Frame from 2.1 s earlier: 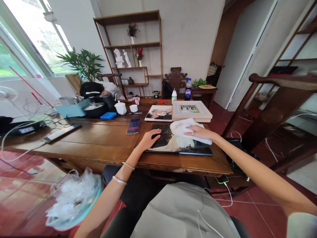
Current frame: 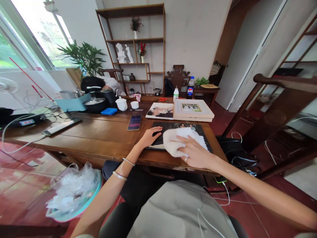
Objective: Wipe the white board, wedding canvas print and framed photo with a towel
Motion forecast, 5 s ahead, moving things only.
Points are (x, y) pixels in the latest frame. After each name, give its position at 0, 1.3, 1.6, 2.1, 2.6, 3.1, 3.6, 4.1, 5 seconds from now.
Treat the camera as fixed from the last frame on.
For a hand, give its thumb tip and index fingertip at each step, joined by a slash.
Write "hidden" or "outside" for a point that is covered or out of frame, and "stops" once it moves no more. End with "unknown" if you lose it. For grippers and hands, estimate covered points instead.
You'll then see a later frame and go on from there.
white towel: (182, 141) (174, 141) (184, 134) (168, 121) (175, 140) (194, 131) (195, 147) (194, 125) (187, 130)
right hand: (184, 156)/(175, 153) (174, 157)/(166, 155) (182, 143)/(175, 142) (163, 124)/(159, 122) (169, 154)/(162, 151) (192, 138)/(187, 136) (198, 163)/(192, 164) (192, 128)/(188, 126) (185, 134)/(180, 132)

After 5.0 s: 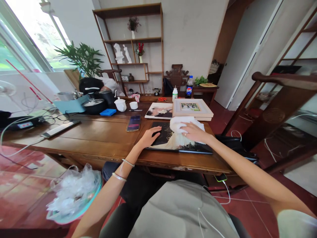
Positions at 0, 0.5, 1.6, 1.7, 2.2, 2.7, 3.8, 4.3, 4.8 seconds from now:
white towel: (186, 129) (182, 143) (177, 135) (178, 130) (170, 146) (187, 131) (196, 139) (194, 126) (186, 144)
left hand: (160, 133)/(163, 129) (160, 133)/(164, 129) (160, 133)/(164, 130) (160, 133)/(164, 130) (157, 127)/(162, 127) (161, 133)/(164, 131) stops
right hand: (184, 133)/(179, 132) (180, 161)/(172, 157) (171, 148)/(165, 145) (172, 141)/(166, 138) (167, 163)/(161, 161) (183, 134)/(179, 133) (193, 151)/(188, 149) (188, 130)/(186, 130) (190, 160)/(181, 158)

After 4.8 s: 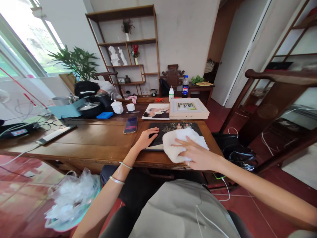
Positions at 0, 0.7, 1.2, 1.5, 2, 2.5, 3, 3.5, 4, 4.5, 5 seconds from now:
white towel: (183, 143) (185, 137) (187, 124) (188, 133) (186, 128) (187, 144) (187, 125) (182, 138) (182, 134) (190, 125) (178, 134)
right hand: (187, 159)/(178, 157) (185, 151)/(178, 150) (180, 128)/(178, 126) (183, 145)/(179, 143) (180, 133)/(179, 130) (185, 158)/(180, 158) (179, 127)/(178, 125) (179, 148)/(174, 146) (177, 147)/(173, 144) (182, 128)/(180, 126) (172, 142)/(167, 140)

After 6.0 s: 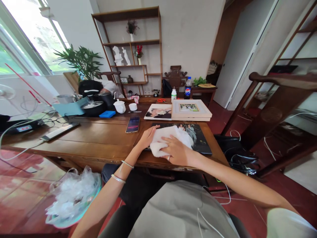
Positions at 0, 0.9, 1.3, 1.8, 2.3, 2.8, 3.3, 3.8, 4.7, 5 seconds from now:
white towel: (170, 140) (168, 124) (194, 129) (175, 137) (164, 138) (194, 134) (169, 137) (171, 138) (193, 140) (192, 131)
left hand: (156, 128)/(160, 127) (159, 135)/(162, 132) (159, 134)/(161, 132) (157, 132)/(160, 131) (144, 122)/(147, 122) (146, 125)/(150, 128) (142, 123)/(149, 127) (153, 127)/(152, 127) (161, 133)/(161, 129) (160, 134)/(161, 129)
right hand: (165, 155)/(160, 152) (157, 124)/(157, 121) (187, 130)/(184, 128) (171, 147)/(165, 146) (159, 150)/(155, 149) (185, 136)/(182, 134) (163, 159)/(158, 149) (173, 154)/(163, 151) (200, 155)/(187, 150) (193, 141)/(187, 137)

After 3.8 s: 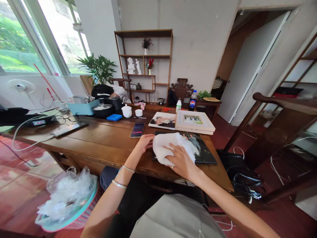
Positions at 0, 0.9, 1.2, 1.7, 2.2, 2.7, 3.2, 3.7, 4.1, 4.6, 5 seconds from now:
white towel: (173, 147) (195, 152) (195, 143) (191, 159) (192, 134) (192, 151) (191, 148) (195, 136) (179, 155) (177, 141) (175, 146)
left hand: (157, 135)/(156, 135) (163, 142)/(164, 137) (163, 142)/(164, 138) (163, 142)/(163, 138) (163, 143)/(164, 138) (162, 142)/(163, 137) (161, 142)/(162, 137) (159, 140)/(162, 136) stops
right hand: (174, 164)/(165, 160) (201, 169)/(188, 162) (195, 153)/(188, 148) (196, 178)/(183, 173) (188, 141)/(186, 138) (191, 162)/(188, 159) (188, 160)/(181, 155) (187, 141)/(186, 137) (173, 171)/(168, 165) (165, 148)/(164, 144) (163, 155)/(162, 151)

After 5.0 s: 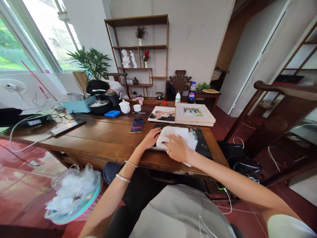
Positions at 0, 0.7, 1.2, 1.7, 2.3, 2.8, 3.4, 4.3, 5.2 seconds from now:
white towel: (176, 139) (179, 130) (195, 148) (196, 130) (188, 132) (176, 143) (167, 147) (179, 132) (171, 126)
right hand: (165, 149)/(163, 145) (170, 127)/(168, 124) (193, 162)/(188, 160) (188, 135)/(186, 132) (180, 137)/(178, 135) (174, 157)/(166, 152) (161, 163)/(155, 157) (175, 141)/(169, 141) (163, 127)/(162, 123)

